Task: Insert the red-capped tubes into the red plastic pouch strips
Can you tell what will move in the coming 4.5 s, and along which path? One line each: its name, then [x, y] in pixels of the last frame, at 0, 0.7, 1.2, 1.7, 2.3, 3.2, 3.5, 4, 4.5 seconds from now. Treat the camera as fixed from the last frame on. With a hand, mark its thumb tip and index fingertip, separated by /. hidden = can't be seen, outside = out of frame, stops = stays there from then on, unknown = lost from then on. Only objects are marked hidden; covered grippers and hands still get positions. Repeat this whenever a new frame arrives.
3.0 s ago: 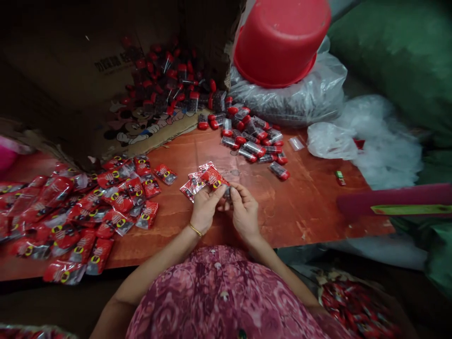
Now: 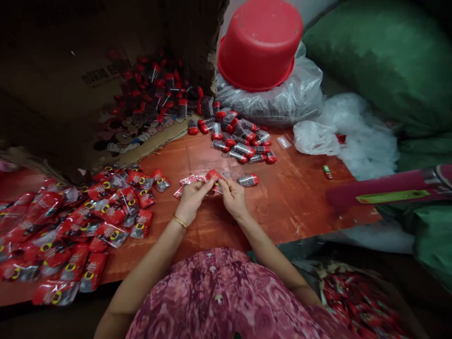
red plastic pouch: [214, 180] [212, 180] [209, 185] [214, 187] [217, 192] [209, 183] [201, 186] [198, 184] [186, 190]
red-capped tube: [247, 180] [252, 185] [252, 198] [235, 200] [233, 203] [225, 194] [217, 195] [210, 193] [193, 194]
left hand: [216, 179]/[215, 190] [212, 179]/[211, 183] [211, 179]/[212, 184] [216, 183]/[216, 188] [217, 184]/[217, 191] [222, 190]/[218, 187] [214, 184]/[210, 182] [212, 190]/[210, 191] [200, 194]/[205, 196]
right hand: [220, 180]/[223, 194] [247, 187]/[250, 179] [249, 198]/[248, 189] [231, 202]/[234, 194] [232, 203]/[233, 197] [225, 193]/[225, 196] [214, 197]/[215, 198] [211, 197]/[211, 197] [195, 203]/[207, 200]

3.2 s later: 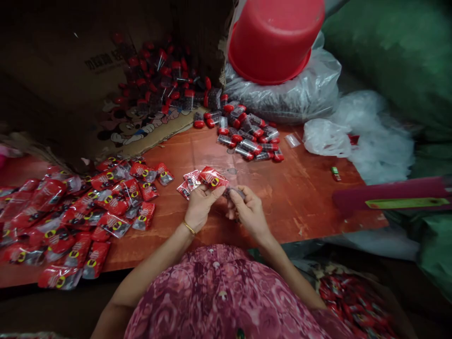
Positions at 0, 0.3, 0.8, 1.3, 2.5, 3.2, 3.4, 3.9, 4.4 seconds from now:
red plastic pouch: [213, 179] [205, 182] [202, 179] [190, 185] [164, 173] stops
red-capped tube: [230, 191] [222, 192] [215, 189] [197, 189] hidden hidden hidden hidden hidden
red plastic pouch: hidden hidden hidden hidden [203, 182] [211, 169] [215, 170] [215, 176] [213, 177]
left hand: [227, 186]/[223, 183] [219, 180]/[215, 178] [216, 186]/[214, 187] [204, 189]/[209, 192] [202, 179]/[201, 173] [209, 173]/[207, 166] [211, 172]/[212, 177] [220, 180]/[219, 183] [213, 174]/[211, 179]
right hand: [230, 190]/[230, 192] [218, 193]/[218, 194] [214, 193]/[215, 193] [198, 198]/[210, 196] [239, 182]/[234, 178] [215, 171]/[213, 178] [218, 173]/[219, 185] [221, 180]/[225, 193] [246, 183]/[248, 176]

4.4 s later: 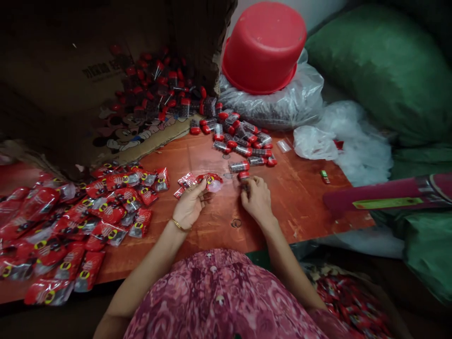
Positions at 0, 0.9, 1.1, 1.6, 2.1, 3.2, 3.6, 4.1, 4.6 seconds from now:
red plastic pouch: [210, 182] [216, 184] [215, 185] [220, 177] [211, 178] [190, 185] [150, 179] [152, 189] [152, 189]
red-capped tube: [244, 181] [234, 208] [233, 204] [229, 195] [225, 194] [197, 193] hidden hidden hidden
red plastic pouch: hidden hidden hidden hidden hidden hidden [190, 184] [189, 184] [203, 175]
red-capped tube: [239, 167] [239, 167] [239, 167] [239, 167] [239, 167] [239, 167] [229, 164] [239, 176] [241, 174]
left hand: [210, 179]/[209, 184] [218, 183]/[216, 188] [219, 186]/[215, 190] [226, 193]/[221, 187] [223, 187]/[222, 189] [203, 188]/[206, 201] [145, 173]/[149, 178] [196, 188]/[194, 182] [201, 177]/[202, 172]
right hand: [242, 187]/[244, 181] [240, 209]/[237, 213] [237, 205]/[236, 211] [235, 197]/[230, 201] [226, 200]/[222, 197] [201, 195]/[205, 203] [222, 166]/[225, 164] [228, 187]/[233, 175] [228, 182]/[225, 178]

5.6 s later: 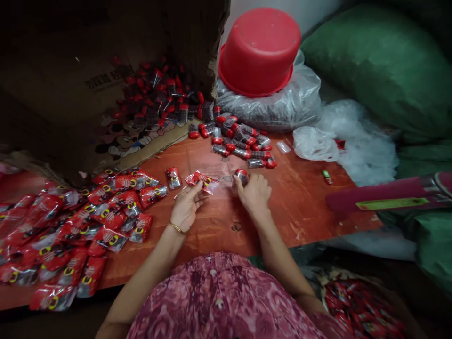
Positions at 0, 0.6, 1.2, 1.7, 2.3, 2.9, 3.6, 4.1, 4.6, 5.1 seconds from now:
red plastic pouch: [204, 182] [210, 188] [206, 184] [203, 183] [182, 185] [158, 161] stops
red-capped tube: [242, 177] [235, 202] [224, 198] [219, 194] [194, 194] hidden hidden hidden hidden hidden
red plastic pouch: hidden hidden hidden hidden hidden [185, 201] [205, 190] [208, 191] [215, 184] [214, 187]
left hand: [206, 182]/[203, 185] [210, 186]/[209, 190] [217, 191]/[212, 188] [215, 191]/[211, 188] [196, 190]/[198, 196] [146, 171]/[156, 169] [210, 195]/[209, 189] [204, 189]/[207, 184] [216, 186]/[216, 191] [214, 184]/[211, 187]
right hand: [235, 178]/[244, 179] [238, 202]/[238, 198] [226, 197]/[226, 194] [216, 196]/[216, 191] [202, 201]/[201, 197] [190, 204]/[191, 191] [216, 192]/[214, 183] [213, 188]/[210, 188] [223, 187]/[220, 198] [259, 155]/[258, 149]

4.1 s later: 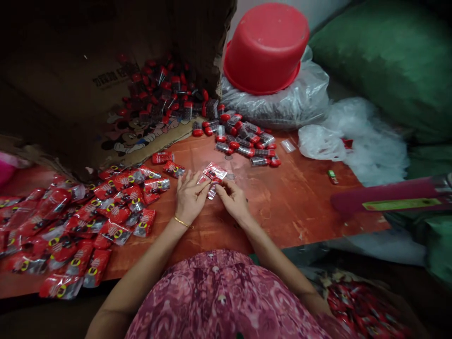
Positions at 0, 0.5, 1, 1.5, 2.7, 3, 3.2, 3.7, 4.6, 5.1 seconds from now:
red plastic pouch: [211, 187] [218, 181] [217, 183] [213, 185] [217, 189] [217, 191] [220, 193] [217, 194] [211, 190] [212, 183]
red-capped tube: [260, 161] [260, 161] [259, 159] [250, 183] [237, 202] [237, 204] [236, 203] [231, 203] [231, 205] [231, 197]
left hand: [208, 186]/[211, 181] [220, 183]/[220, 188] [218, 180]/[215, 183] [213, 183]/[211, 187] [216, 186]/[215, 191] [216, 185]/[215, 193] [216, 186]/[216, 192] [217, 187]/[216, 189] [213, 182]/[213, 191] [224, 192]/[220, 189]
right hand: [217, 185]/[214, 185] [226, 184]/[224, 195] [263, 153]/[262, 147] [258, 176]/[246, 177] [238, 204]/[237, 204] [238, 206]/[236, 206] [238, 202]/[235, 203] [233, 203]/[231, 202] [235, 216]/[227, 209] [233, 208]/[226, 197]

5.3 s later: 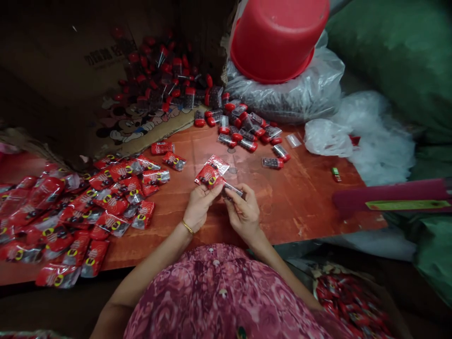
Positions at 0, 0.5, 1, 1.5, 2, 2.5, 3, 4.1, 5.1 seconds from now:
red plastic pouch: [210, 176] [204, 179] [202, 180] [164, 177] [147, 179] stops
red-capped tube: [230, 188] [216, 191] [213, 187] [176, 182] hidden hidden hidden hidden hidden
red plastic pouch: hidden hidden hidden hidden [208, 180] [210, 180] [209, 174] [212, 171] [213, 171]
red-capped tube: [273, 163] [273, 163] [273, 163] [273, 163] [275, 160] [258, 173] [259, 174] [255, 179] [262, 171]
left hand: [225, 185]/[224, 186] [222, 187]/[222, 186] [212, 188]/[219, 195] [169, 177]/[176, 183] [157, 184]/[143, 180] [211, 182]/[206, 180] [210, 177]/[209, 177] [209, 174]/[209, 169] [220, 172]/[216, 175]
right hand: [228, 201]/[223, 190] [222, 198]/[222, 197] [215, 193]/[217, 193] [189, 184]/[192, 190] [262, 162]/[269, 157] [248, 182]/[251, 176] [236, 184]/[235, 180] [219, 176]/[214, 184] [255, 170]/[255, 171]

